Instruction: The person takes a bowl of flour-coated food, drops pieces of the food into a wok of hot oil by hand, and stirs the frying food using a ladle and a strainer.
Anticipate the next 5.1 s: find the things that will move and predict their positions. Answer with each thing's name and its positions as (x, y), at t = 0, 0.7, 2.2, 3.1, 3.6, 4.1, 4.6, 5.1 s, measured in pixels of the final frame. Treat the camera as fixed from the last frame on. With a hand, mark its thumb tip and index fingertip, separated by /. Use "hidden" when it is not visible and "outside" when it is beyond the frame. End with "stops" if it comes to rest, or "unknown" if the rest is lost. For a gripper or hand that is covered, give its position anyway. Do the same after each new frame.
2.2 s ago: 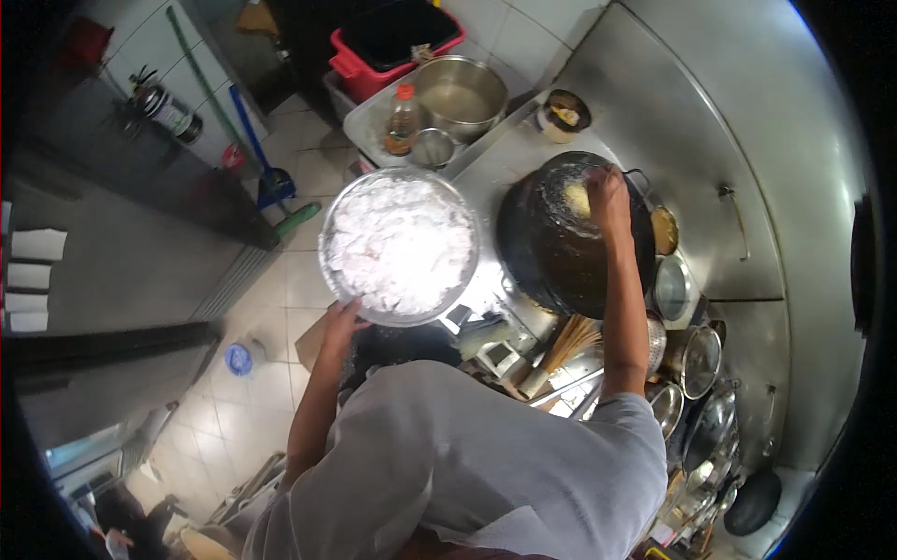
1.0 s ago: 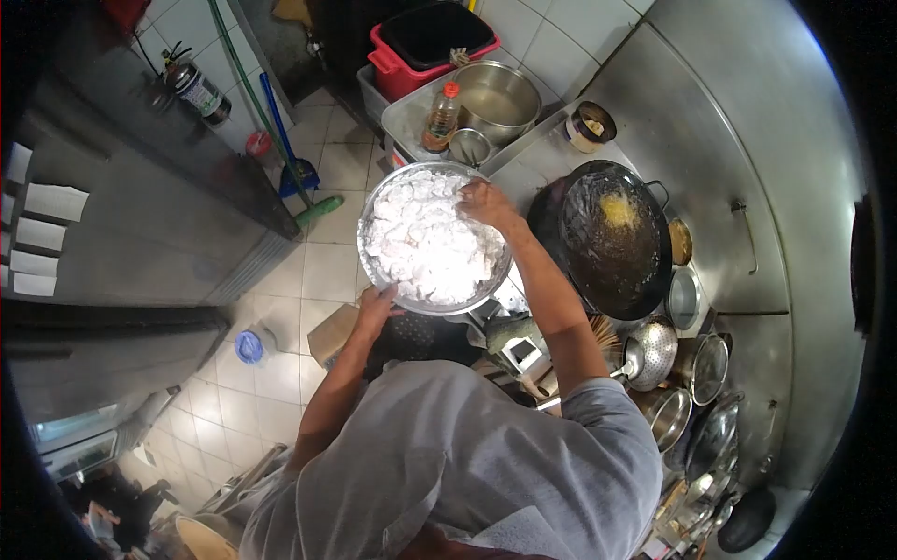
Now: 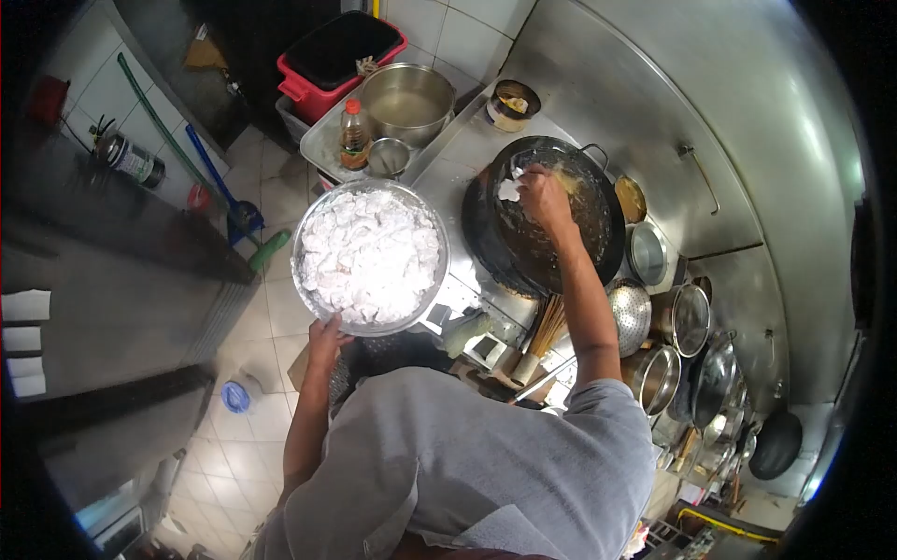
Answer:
flour-coated food piece: (510, 188) (514, 169) hidden hidden hidden hidden hidden hidden
flour-coated food piece: hidden hidden (410, 245) (534, 213) (575, 216) hidden hidden hidden
right hand: (522, 189)/(521, 180) (525, 170)/(524, 169) (418, 246)/(412, 240) (550, 221)/(550, 208) (598, 192)/(598, 194) (392, 234)/(395, 207) (391, 248)/(383, 224) (395, 231)/(398, 212)

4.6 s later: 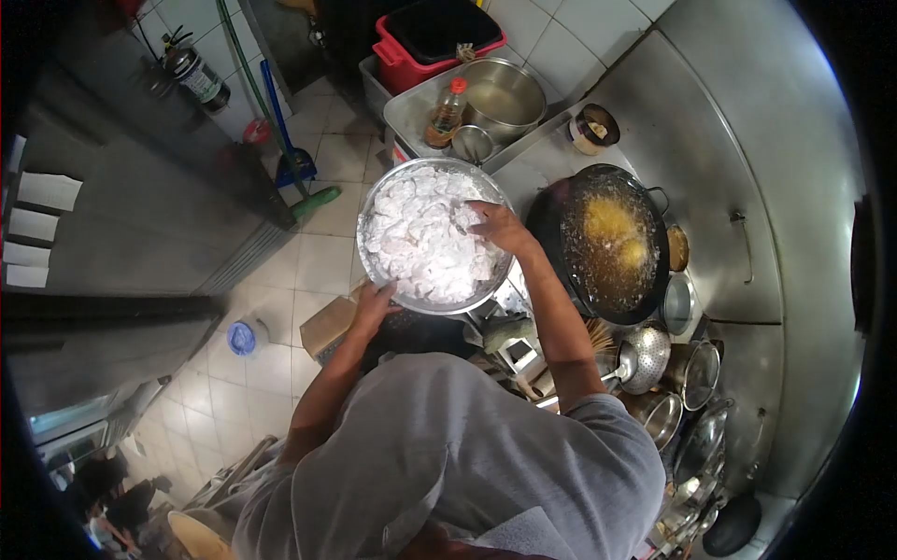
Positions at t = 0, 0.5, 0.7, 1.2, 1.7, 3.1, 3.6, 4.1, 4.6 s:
flour-coated food piece: (468, 217) (472, 213) (480, 212) (483, 213) (499, 225) hidden hidden hidden hidden
flour-coated food piece: hidden hidden hidden hidden hidden hidden hidden (497, 231) (591, 228)
right hand: (469, 232)/(466, 207) (476, 216)/(482, 199) (480, 214)/(479, 205) (481, 221)/(487, 205) (500, 232)/(499, 221) (627, 242)/(625, 245) (467, 251)/(469, 232) (492, 235)/(498, 234) (590, 232)/(595, 226)

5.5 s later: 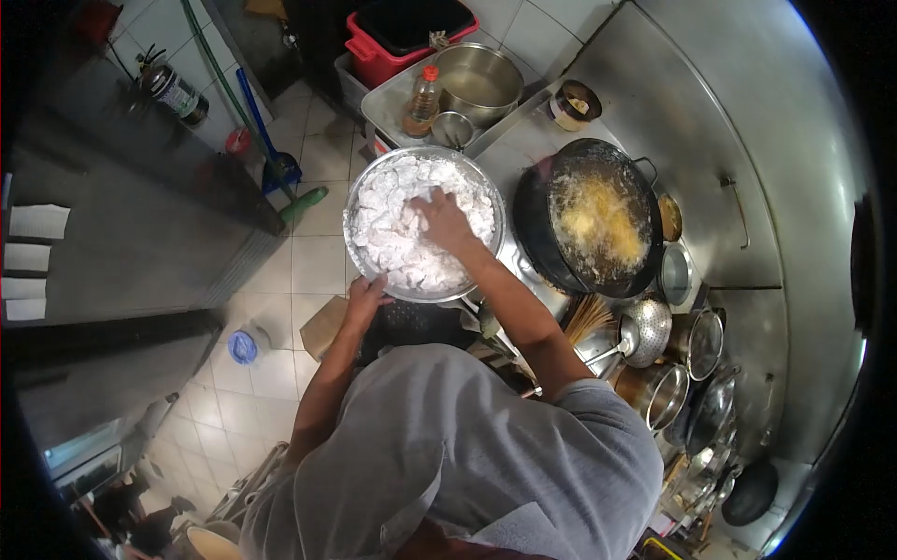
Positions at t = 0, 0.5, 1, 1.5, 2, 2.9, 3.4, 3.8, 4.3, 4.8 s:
flour-coated food piece: hidden hidden hidden (453, 204) (495, 183) hidden hidden hidden hidden hidden
flour-coated food piece: hidden hidden hidden hidden hidden hidden hidden (418, 194) (433, 183) (450, 184)
right hand: (424, 233)/(412, 203) (428, 213)/(425, 189) (441, 227)/(440, 205) (456, 208)/(456, 205) (507, 195)/(511, 183) (626, 150)/(625, 146) (386, 241)/(367, 217) (424, 208)/(416, 182) (429, 192)/(441, 172) (443, 192)/(449, 177)

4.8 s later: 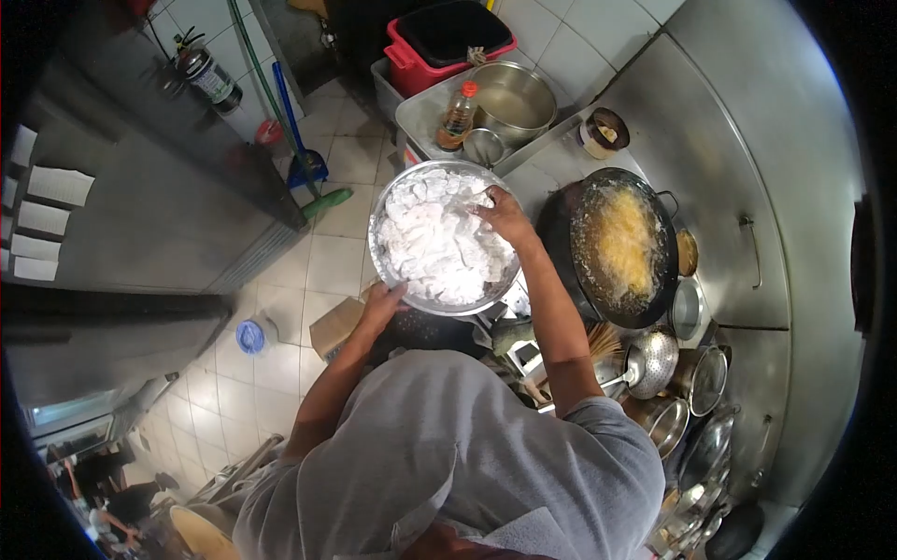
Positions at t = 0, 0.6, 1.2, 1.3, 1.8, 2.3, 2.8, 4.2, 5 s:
flour-coated food piece: (479, 202) (587, 214) (620, 200) (614, 205) hidden hidden hidden hidden hidden
right hand: (471, 208)/(478, 194) (589, 221)/(594, 204) (620, 203)/(617, 196) (633, 196)/(631, 191) (473, 229)/(471, 209) (470, 221)/(470, 205) (478, 237)/(474, 227) (633, 267)/(637, 260) (411, 241)/(398, 213)

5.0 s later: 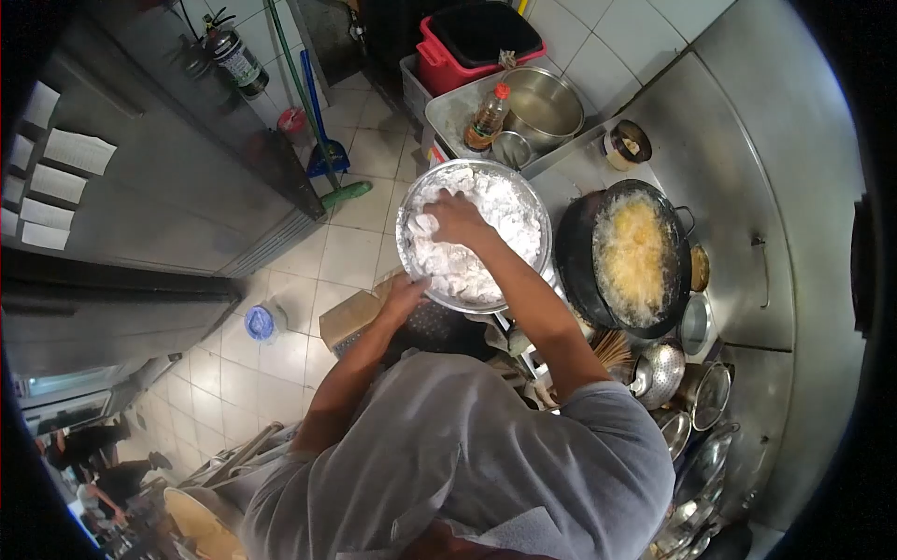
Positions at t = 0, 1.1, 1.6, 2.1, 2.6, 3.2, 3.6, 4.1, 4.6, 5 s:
flour-coated food piece: hidden (494, 201) (653, 254) (673, 273) hidden hidden hidden hidden hidden hidden
flour-coated food piece: hidden hidden hidden hidden hidden (480, 193) (497, 188) (546, 201) (502, 206) (521, 217)
right hand: (438, 236)/(427, 208) (490, 213)/(489, 198) (651, 258)/(656, 249) (686, 268)/(689, 262) (537, 219)/(540, 200) (476, 212)/(470, 188) (495, 205)/(492, 190) (546, 211)/(547, 195) (513, 218)/(509, 203) (514, 227)/(515, 216)

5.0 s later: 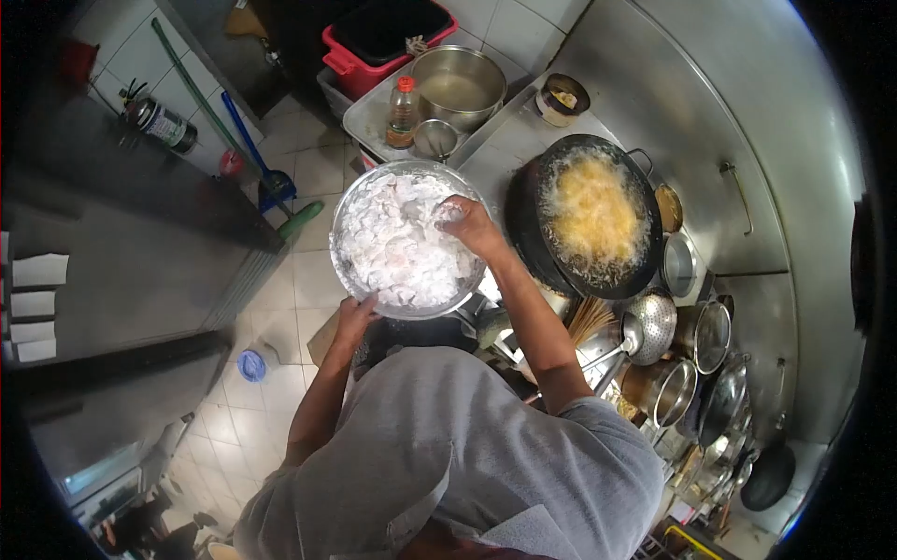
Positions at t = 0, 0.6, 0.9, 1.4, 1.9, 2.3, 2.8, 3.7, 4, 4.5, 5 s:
flour-coated food piece: (446, 213) (589, 242) (603, 270) hidden hidden hidden hidden hidden hidden hidden hidden
flour-coated food piece: hidden hidden hidden hidden hidden (422, 212) (509, 221) hidden hidden hidden hidden
right hand: (440, 225)/(439, 213) (584, 252)/(591, 238) (613, 266)/(615, 254) (457, 239)/(459, 217) (423, 231)/(417, 213) (423, 235)/(423, 217) (515, 236)/(522, 215) (586, 234)/(583, 218) (433, 238)/(430, 205) (428, 255)/(415, 231) (423, 231)/(420, 216)

